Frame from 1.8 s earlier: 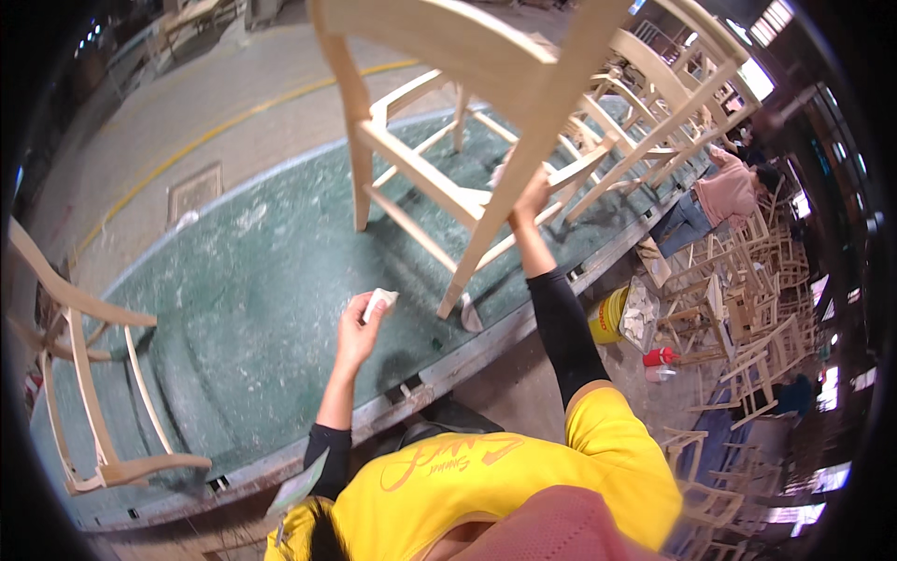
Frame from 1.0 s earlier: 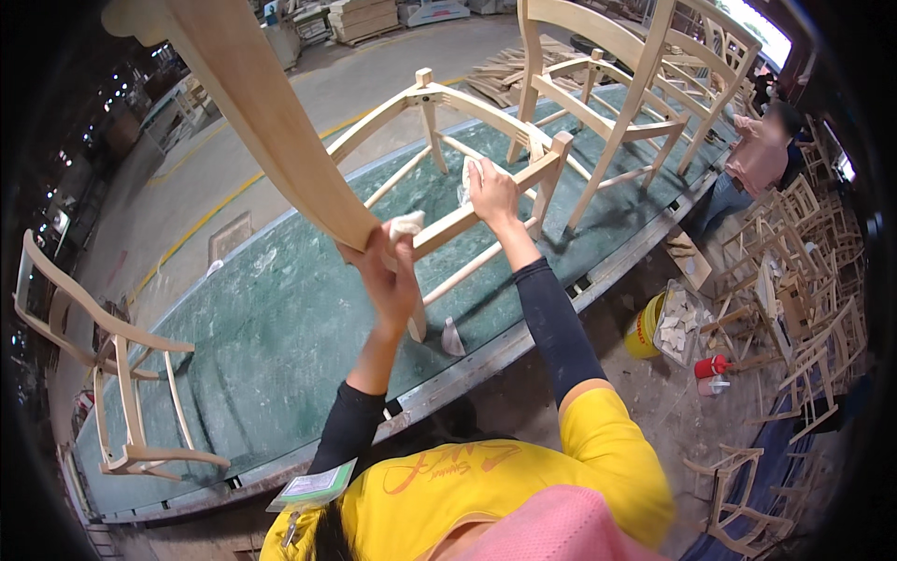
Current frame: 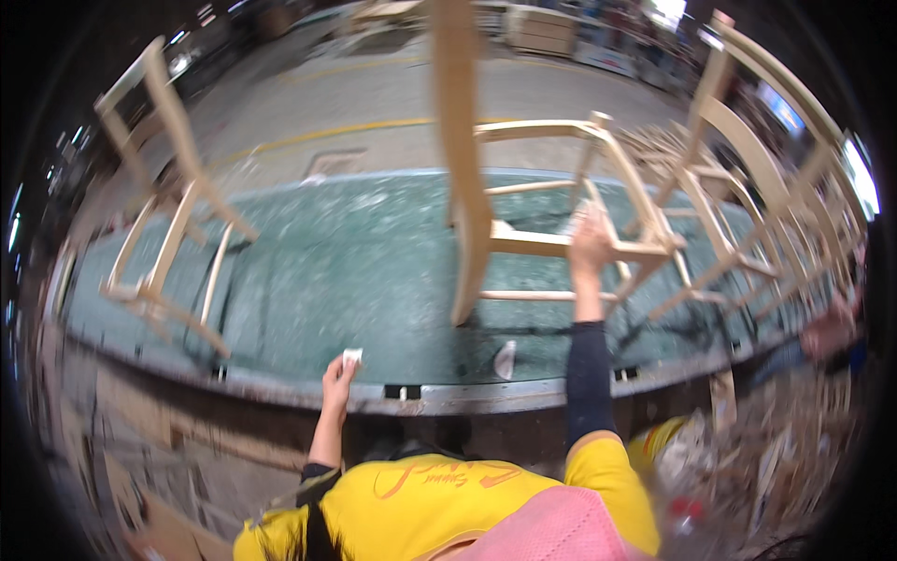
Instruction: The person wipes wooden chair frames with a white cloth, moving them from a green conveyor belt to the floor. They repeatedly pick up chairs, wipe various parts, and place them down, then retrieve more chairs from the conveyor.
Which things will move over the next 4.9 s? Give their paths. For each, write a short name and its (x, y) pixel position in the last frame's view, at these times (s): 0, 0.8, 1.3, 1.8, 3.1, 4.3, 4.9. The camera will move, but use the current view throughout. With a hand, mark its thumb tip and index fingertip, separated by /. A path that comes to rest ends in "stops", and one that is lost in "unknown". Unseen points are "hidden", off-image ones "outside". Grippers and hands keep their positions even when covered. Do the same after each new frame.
light wooden chair frame: (540, 196) (585, 195) stops
light wooden chair frame: (161, 238) (161, 238) (161, 242) (180, 227) (258, 243) (290, 222) (309, 208)
small folded white cloth: (352, 358) (236, 338) (210, 408) (189, 391) (221, 320) hidden hidden
crumpled white cloth: (580, 217) (339, 305) (211, 257) (253, 201) (417, 197) (370, 164) (384, 172)
left hand: (352, 362)/(353, 358) (235, 342)/(233, 338) (209, 409)/(208, 408) (190, 394)/(187, 391) (226, 313)/(224, 305) (236, 317)/(236, 308) (298, 312)/(299, 304)
right hand: (586, 215)/(589, 211) (340, 290)/(337, 289) (210, 249)/(200, 258) (238, 214)/(238, 216) (412, 194)/(402, 191) (369, 163)/(375, 174) (392, 164)/(394, 179)

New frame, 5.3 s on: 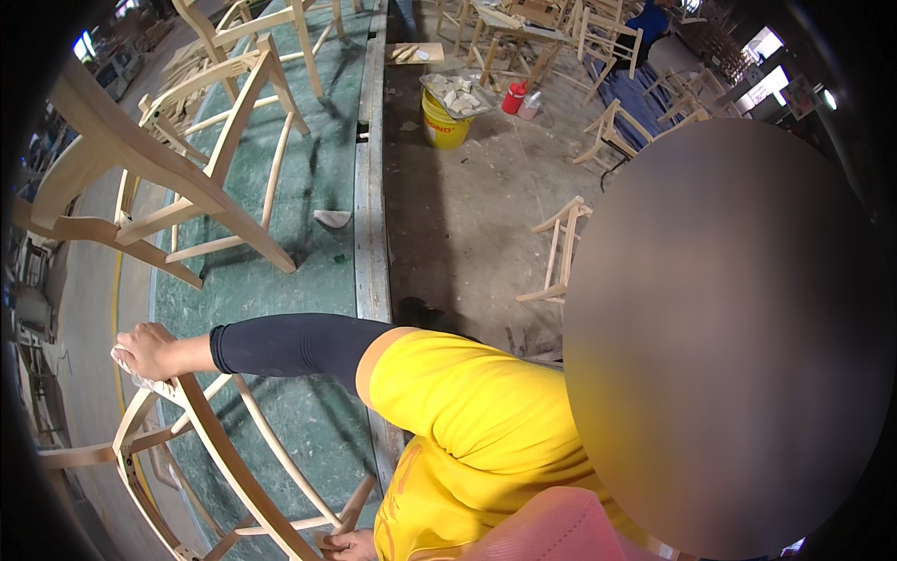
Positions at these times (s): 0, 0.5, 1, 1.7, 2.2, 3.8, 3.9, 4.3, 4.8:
light wooden chair frame: (189, 470) (196, 444) (168, 361) (175, 376) (175, 387) (192, 404) stops
small folded white cloth: hidden (321, 495) (301, 257) (231, 464) (211, 444) (361, 448) stops
crumpled white cloth: (129, 365) (117, 325) (176, 188) (222, 200) (222, 183) (239, 439) stops
left hand: (309, 488)/(302, 489) (314, 470)/(307, 471) (305, 268)/(293, 261) (237, 468)/(228, 469) (216, 444)/(196, 450) (363, 449)/(357, 448) stops
right hand: (119, 353)/(135, 354) (112, 317)/(121, 326) (168, 163)/(162, 191) (220, 172)/(217, 190) (220, 158)/(215, 170) (236, 449)/(231, 440) stops

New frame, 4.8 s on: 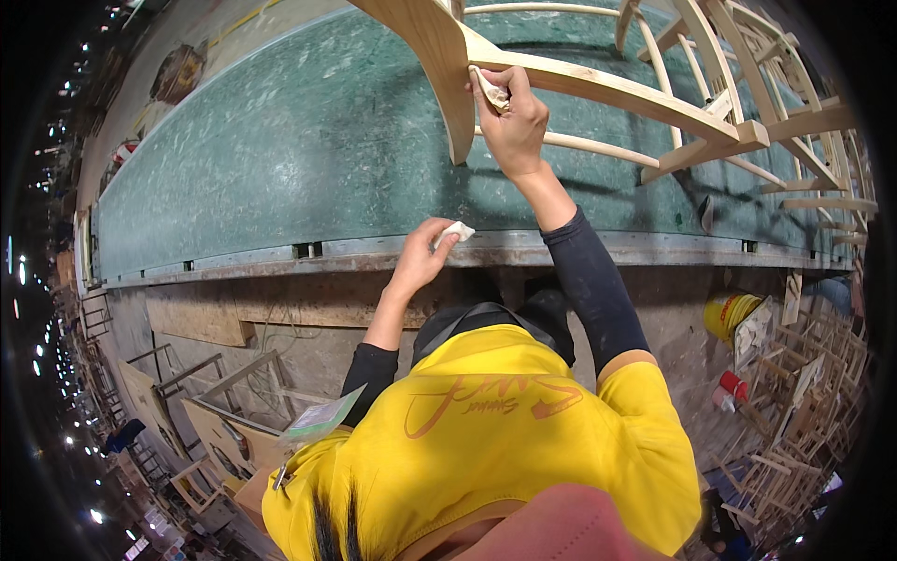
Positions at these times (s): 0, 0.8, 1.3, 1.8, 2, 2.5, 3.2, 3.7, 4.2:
light wooden chair frame: (589, 56) (589, 56) (596, 50) (602, 60) (607, 55) (615, 58) (618, 59) (628, 82) (630, 90)
small folded white cloth: (457, 231) (458, 227) (470, 123) (484, 94) (489, 119) (497, 126) (487, 97) (492, 103) (428, 113)
crumpled white cloth: (492, 91) (501, 103) (650, 33) (632, 56) (636, 51) (634, 52) (631, 51) (633, 50) (749, 91)
left hand: (457, 236)/(457, 228) (457, 230)/(454, 219) (474, 131)/(460, 116) (493, 102)/(488, 98) (497, 111)/(489, 107) (498, 105)/(496, 99) (494, 83)/(479, 87) (498, 109)/(487, 99) (453, 108)/(430, 80)
right hand: (474, 81)/(492, 86) (485, 93)/(502, 97) (639, 34)/(649, 35) (626, 57)/(630, 54) (630, 56)/(636, 53) (628, 53)/(632, 49) (626, 56)/(630, 51) (631, 57)/(632, 48) (750, 67)/(752, 64)

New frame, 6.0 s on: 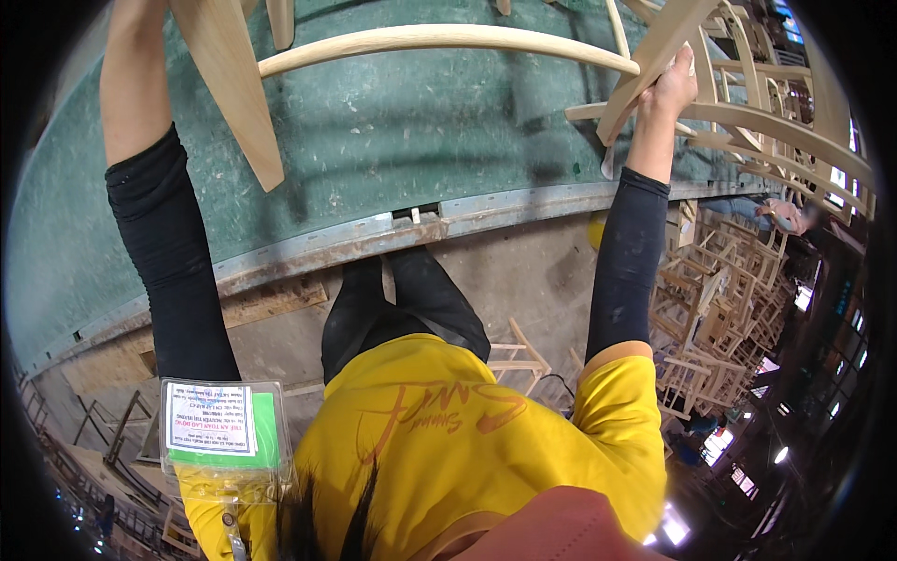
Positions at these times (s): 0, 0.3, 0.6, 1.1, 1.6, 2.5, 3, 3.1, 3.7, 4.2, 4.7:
light wooden chair frame: (448, 35) (439, 12) outside outside outside outside outside outside (524, 9) (509, 8) outside
crumpled white cloth: (684, 59) (673, 55) (677, 55) (681, 58) (671, 55) (690, 101) (759, 82) (717, 51) hidden hidden hidden
right hand: (688, 49)/(677, 41) (683, 44)/(672, 38) (695, 48)/(682, 36) (698, 51)/(684, 39) (688, 51)/(672, 42) (713, 105)/(699, 90) (781, 76)/(765, 57) (750, 41)/(732, 29) (677, 152)/(695, 146) (581, 202)/(589, 179) (671, 117)/(666, 85)

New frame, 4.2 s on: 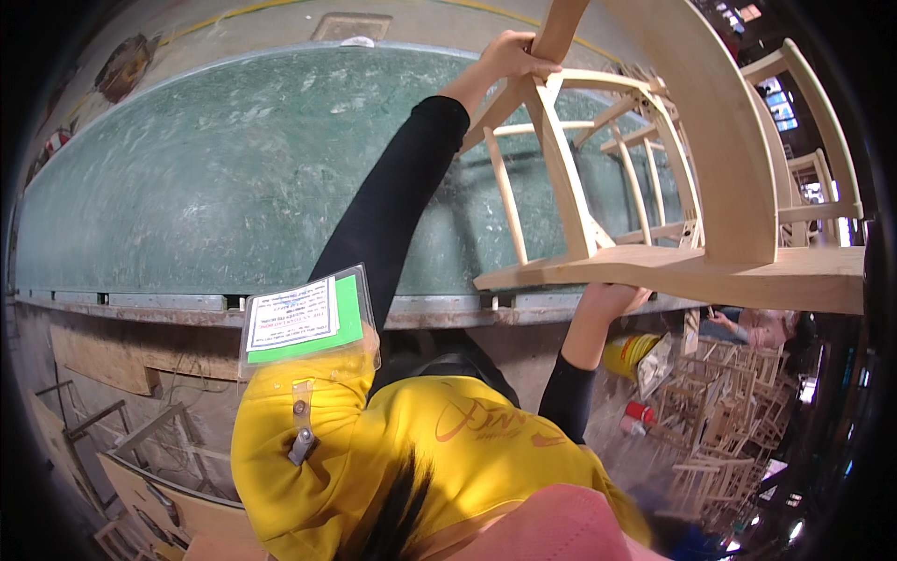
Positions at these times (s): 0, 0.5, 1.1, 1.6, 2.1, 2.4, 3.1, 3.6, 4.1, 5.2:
light wooden chair frame: (617, 168) (564, 145) (565, 127) (575, 149) (558, 93) (531, 60) (537, 49) (546, 51) (544, 50) (570, 29)
crumpled white cloth: hidden hidden (676, 183) (725, 187) (712, 134) (701, 174) (662, 135) (666, 130) (664, 134) (655, 113)
left hand: (554, 70)/(542, 49) (464, 69)/(455, 57) (483, 80)/(480, 69) (544, 36)/(533, 34) outside outside outside outside outside (674, 64)/(679, 52)
right hand: (641, 258)/(641, 251) (675, 220)/(672, 204) (677, 163)/(674, 162) (730, 169)/(724, 166) (721, 133)/(715, 125) (713, 166)/(705, 157) (657, 116)/(661, 127) (658, 112)/(664, 123) (665, 121)/(667, 129) (664, 103)/(643, 108)

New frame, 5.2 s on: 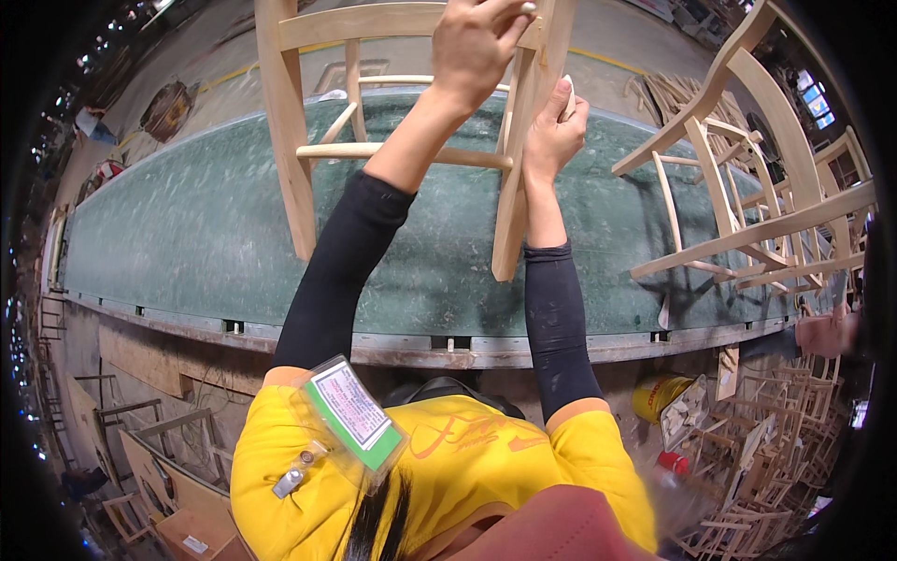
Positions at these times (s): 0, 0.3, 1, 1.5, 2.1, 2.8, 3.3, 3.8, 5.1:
light wooden chair frame: (413, 42) (418, 35) (415, 31) (428, 37) (422, 55) (423, 104) (449, 96) (444, 100) (442, 148)
small folded white cloth: (527, 10) (537, 64) (535, 7) (337, 110) hidden hidden hidden hidden hidden
crumpled white cloth: (568, 101) (566, 91) (575, 84) (583, 81) (596, 86) (596, 114) (584, 150) (572, 181) (545, 329)
left hand: (530, 21)/(528, 2) (528, 68)/(537, 50) (534, 22)/(536, 4) (334, 119)/(336, 97) (290, 135)/(309, 139) (290, 159)/(310, 161) (333, 73)/(330, 74) (327, 123)/(316, 107) (405, 238)/(381, 212)
right hand: (566, 82)/(557, 100) (567, 74)/(559, 92) (572, 68)/(568, 86) (576, 65)/(574, 83) (583, 67)/(581, 87) (587, 98)/(581, 111) (590, 122)/(583, 128) (593, 192)/(578, 193) (670, 307)/(678, 310)

